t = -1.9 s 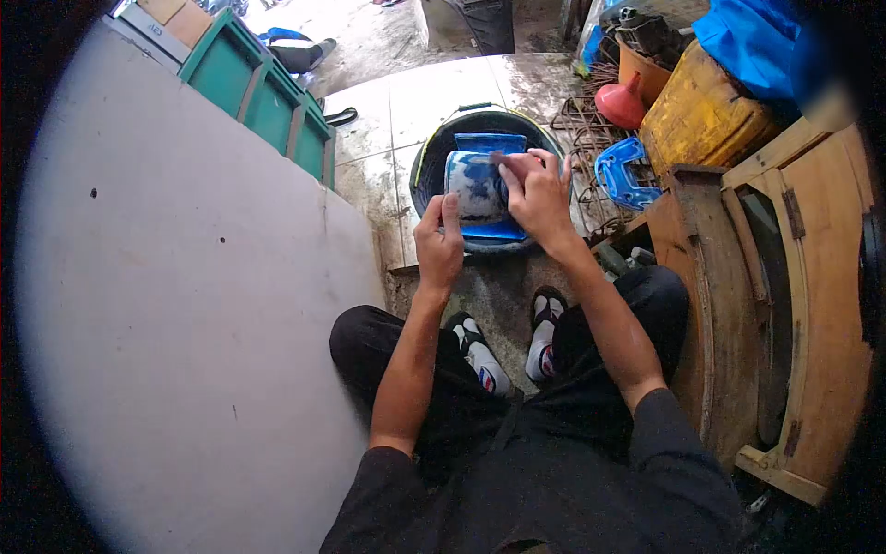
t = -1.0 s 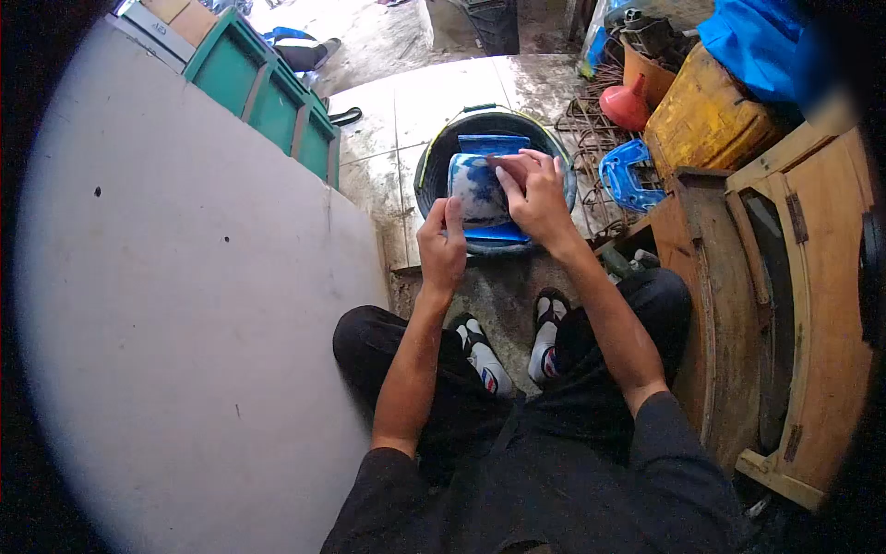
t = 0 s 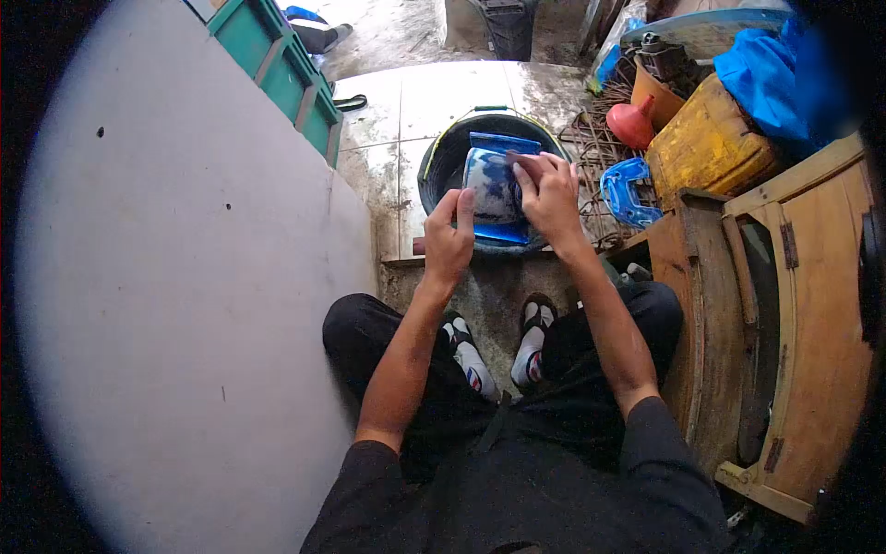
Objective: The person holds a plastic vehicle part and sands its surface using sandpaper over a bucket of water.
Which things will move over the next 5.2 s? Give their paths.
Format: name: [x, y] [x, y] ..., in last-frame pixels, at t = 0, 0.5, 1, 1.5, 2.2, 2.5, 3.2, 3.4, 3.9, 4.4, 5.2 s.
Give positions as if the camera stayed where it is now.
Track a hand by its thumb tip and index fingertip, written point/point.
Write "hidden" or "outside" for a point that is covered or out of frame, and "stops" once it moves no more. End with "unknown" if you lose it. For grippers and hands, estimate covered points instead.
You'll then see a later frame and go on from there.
small reddish-brown sandpaper piece: [518, 159] [489, 165] [475, 170] [487, 165] [497, 168] [499, 168] [488, 176] [507, 170] [504, 167] [488, 182] [516, 172]
left hand: [468, 193]/[473, 206] [466, 192]/[470, 208] [459, 193]/[467, 208] [460, 193]/[467, 212] [448, 193]/[470, 211] [444, 194]/[473, 208] [436, 196]/[471, 214] [438, 195]/[473, 213] [449, 194]/[472, 213] [448, 195]/[468, 216] [459, 194]/[471, 213]
right hand: [515, 175]/[508, 158] [490, 193]/[483, 167] [482, 198]/[470, 170] [491, 193]/[480, 170] [498, 195]/[488, 171] [498, 200]/[487, 178] [490, 208]/[479, 175] [504, 190]/[500, 158] [502, 190]/[498, 164] [493, 197]/[485, 174] [511, 185]/[509, 166]

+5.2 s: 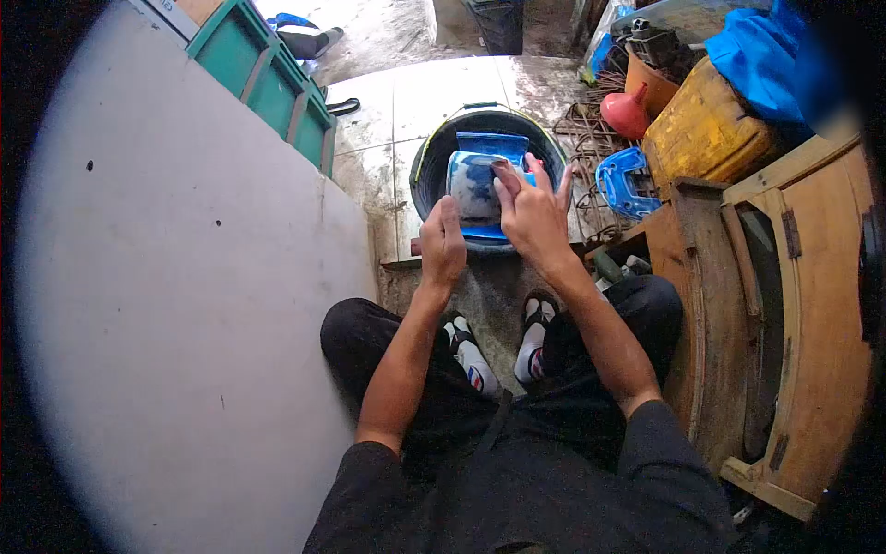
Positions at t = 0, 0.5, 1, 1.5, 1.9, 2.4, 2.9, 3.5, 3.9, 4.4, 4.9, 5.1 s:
small reddish-brown sandpaper piece: [503, 170] [512, 167] [517, 167] [509, 162] [497, 173] [492, 174] [501, 170] [486, 168] [474, 168] [502, 158] [484, 173] [515, 144]
right hand: [497, 184]/[495, 165] [509, 174]/[506, 161] [516, 175]/[517, 171] [510, 175]/[507, 157] [493, 189]/[487, 170] [489, 194]/[484, 173] [494, 187]/[492, 165] [490, 185]/[486, 160] [478, 180]/[467, 164] [493, 171]/[488, 150] [484, 193]/[476, 171] [518, 161]/[513, 139]

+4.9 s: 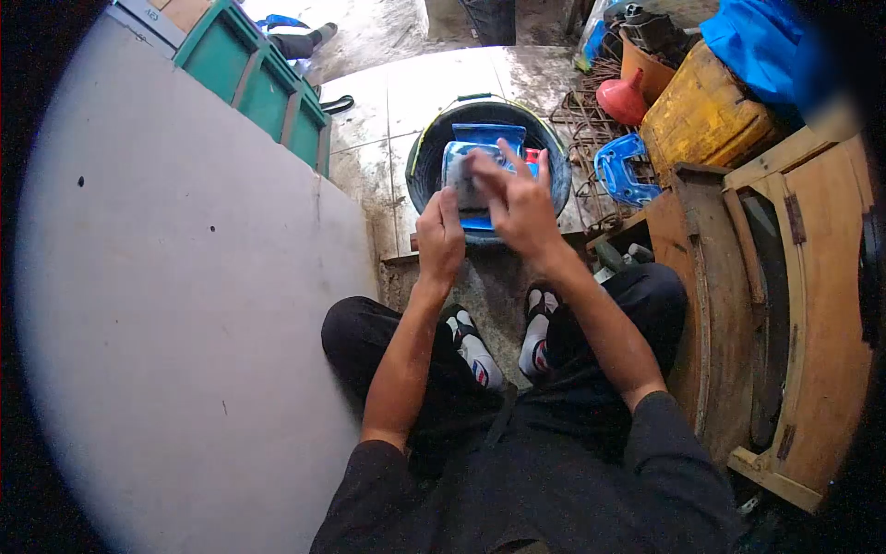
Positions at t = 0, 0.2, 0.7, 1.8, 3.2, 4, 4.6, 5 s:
small reddish-brown sandpaper piece: [479, 165] [509, 134] [491, 151] [472, 176] [477, 167] [473, 177] [493, 155] [477, 170]
right hand: [480, 185]/[471, 163] [513, 151]/[507, 129] [490, 176]/[491, 160] [481, 192]/[476, 180] [487, 191]/[481, 176] [481, 203]/[476, 181] [493, 174]/[491, 162] [479, 198]/[476, 182]

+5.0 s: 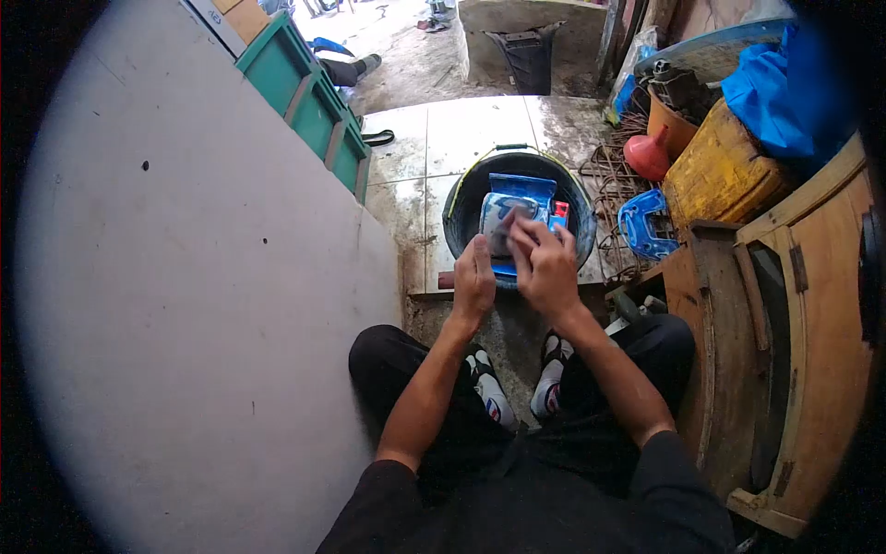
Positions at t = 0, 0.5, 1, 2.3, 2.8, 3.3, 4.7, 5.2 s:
small reddish-brown sandpaper piece: [514, 220] [518, 215] [505, 239] [524, 209] [533, 213] [510, 241] [507, 224] [524, 203]
left hand: [479, 236]/[492, 249] [476, 233]/[483, 238] [479, 237]/[479, 240] [481, 238]/[482, 242] [481, 240]/[482, 245] [477, 236]/[478, 240] [489, 254]/[486, 233] [490, 253]/[488, 232]
right hand: [513, 245]/[511, 230] [520, 241]/[517, 224] [510, 252]/[507, 238] [525, 231]/[520, 217] [532, 232]/[531, 220] [512, 256]/[512, 244] [511, 242]/[506, 226] [521, 228]/[519, 213]

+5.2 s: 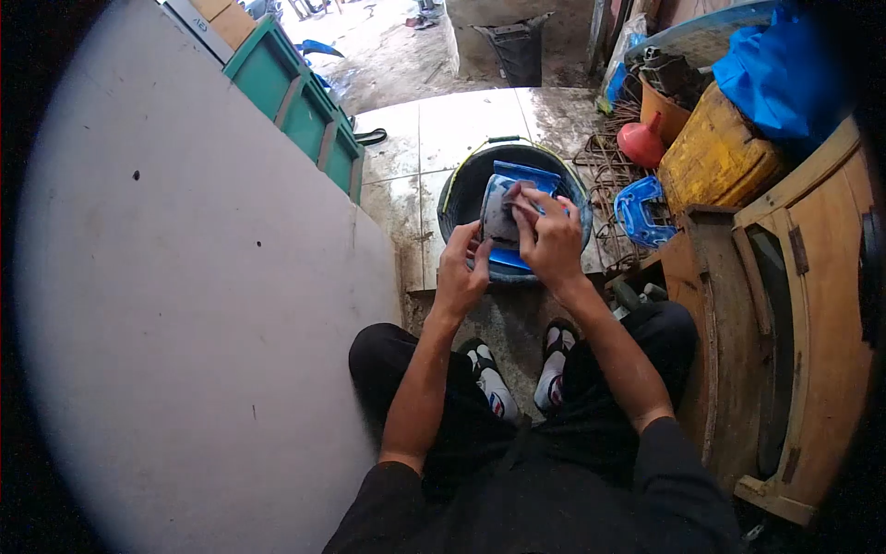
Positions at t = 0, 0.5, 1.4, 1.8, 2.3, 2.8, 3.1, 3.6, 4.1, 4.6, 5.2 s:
small reddish-brown sandpaper piece: [518, 194] [506, 207] [516, 194] [508, 200] [516, 188] [509, 204] [497, 216] [505, 209] [522, 189] [507, 209] [514, 206]
right hand: [516, 220]/[513, 204] [508, 231]/[505, 215] [518, 216]/[514, 202] [511, 223]/[507, 209] [514, 218]/[510, 202] [512, 223]/[506, 208] [506, 231]/[502, 219] [513, 226]/[507, 211] [522, 213]/[520, 198] [511, 229]/[508, 217] [511, 232]/[507, 218]

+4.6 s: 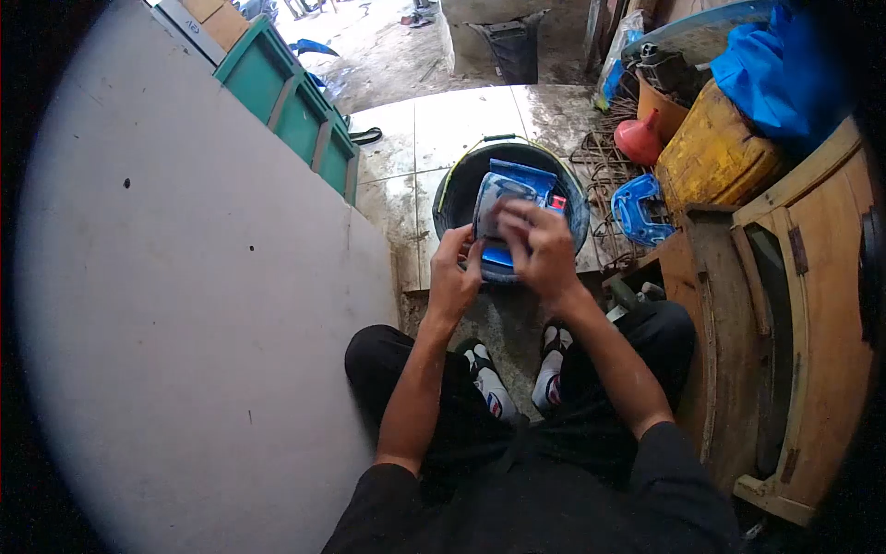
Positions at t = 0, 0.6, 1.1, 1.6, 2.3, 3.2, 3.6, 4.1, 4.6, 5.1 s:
small reddish-brown sandpaper piece: [503, 209] [509, 207] [509, 204] [520, 190] [512, 200] [509, 201] [489, 223] [510, 199] [513, 194] [491, 221]
right hand: [506, 230]/[503, 218] [506, 232]/[502, 219] [509, 225]/[508, 216] [518, 208]/[518, 200] [517, 215]/[515, 204] [511, 220]/[508, 205] [498, 244]/[492, 231] [508, 223]/[505, 211] [514, 214]/[511, 202] [505, 231]/[502, 221]

